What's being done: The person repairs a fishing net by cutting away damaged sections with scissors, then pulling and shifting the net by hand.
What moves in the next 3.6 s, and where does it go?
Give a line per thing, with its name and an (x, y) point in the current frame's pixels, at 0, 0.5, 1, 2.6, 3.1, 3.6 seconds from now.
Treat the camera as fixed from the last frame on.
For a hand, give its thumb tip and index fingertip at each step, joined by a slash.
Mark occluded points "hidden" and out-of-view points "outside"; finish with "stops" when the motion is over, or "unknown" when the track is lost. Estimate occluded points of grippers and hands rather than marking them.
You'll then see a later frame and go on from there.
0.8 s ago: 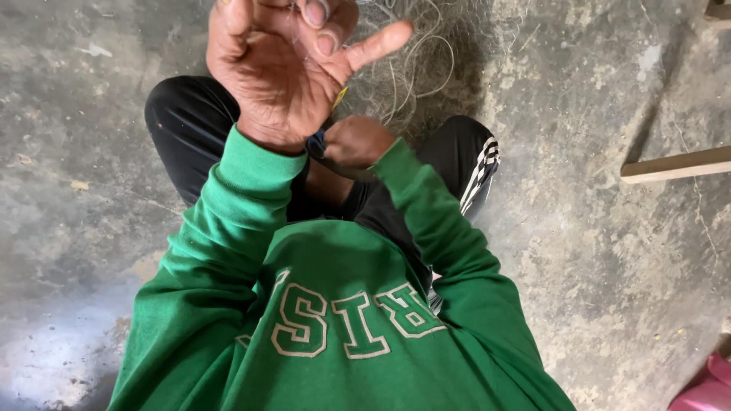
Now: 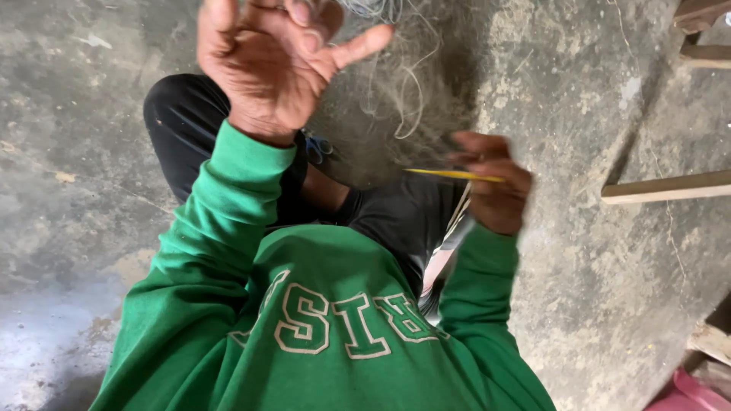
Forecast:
yellow netting needle: (459, 175) (555, 206) (602, 222) (521, 240) (474, 229) (474, 229)
translucent fishing net: (400, 69) (439, 78) (474, 73) (453, 88) (432, 87) (395, 51)
left hand: (224, 0)/(273, 20) outside (325, 20)/(337, 28) outside (239, 8)/(299, 14) (249, 42)/(299, 55)
right hand: (466, 184)/(462, 168) (582, 214)/(576, 200) (604, 216)/(605, 206) (502, 241)/(503, 245) (495, 294)/(476, 269) (308, 179)/(319, 186)

